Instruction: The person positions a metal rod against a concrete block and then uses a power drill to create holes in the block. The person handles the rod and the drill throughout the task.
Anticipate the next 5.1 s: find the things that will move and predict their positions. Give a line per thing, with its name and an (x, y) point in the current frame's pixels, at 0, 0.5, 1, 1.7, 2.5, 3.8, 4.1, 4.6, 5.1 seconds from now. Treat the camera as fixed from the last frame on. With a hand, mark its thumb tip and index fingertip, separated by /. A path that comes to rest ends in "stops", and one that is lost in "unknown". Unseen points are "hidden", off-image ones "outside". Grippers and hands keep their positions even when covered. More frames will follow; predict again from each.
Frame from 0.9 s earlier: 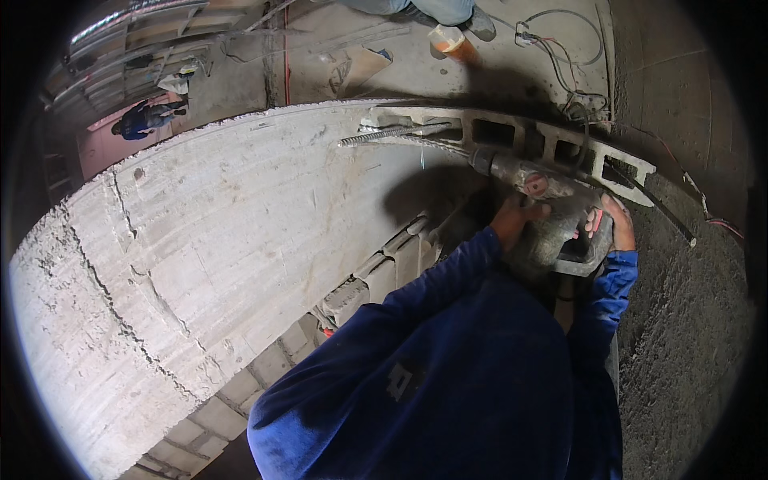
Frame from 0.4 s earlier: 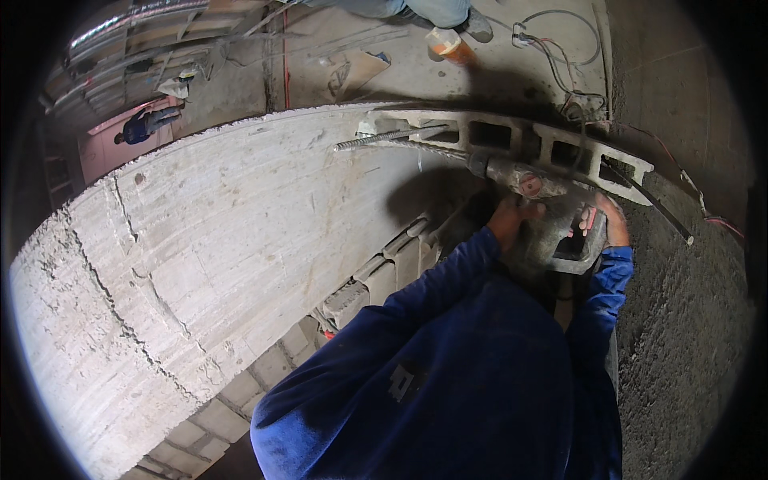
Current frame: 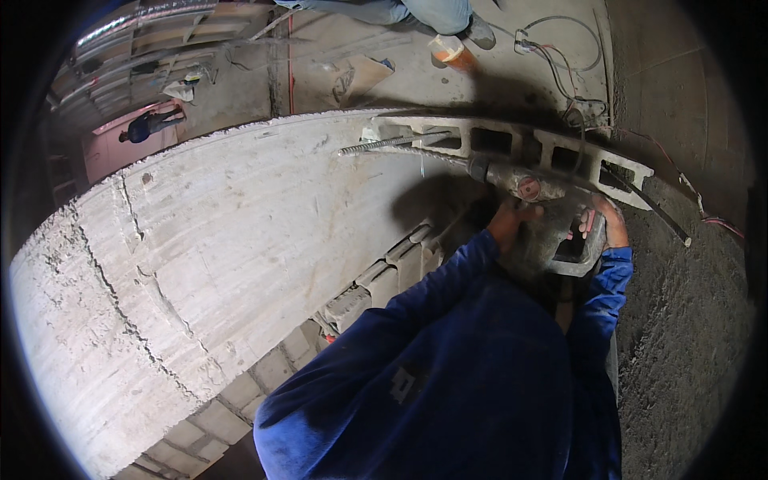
gray rotary hammer drill: (544, 215) (542, 209) (546, 204) (545, 200) stops
left hand: (539, 210)/(536, 194) (539, 203)/(534, 192) (539, 195)/(537, 185) (536, 190)/(541, 186) (537, 186)/(538, 185) (531, 182)/(535, 182) stops
right hand: (597, 197)/(589, 201) (593, 188)/(587, 199) (595, 179)/(589, 194) (593, 174)/(587, 188) (598, 174)/(593, 188) (594, 169)/(587, 184) (592, 168)/(585, 181) (601, 174)/(594, 188) (596, 174)/(591, 187)

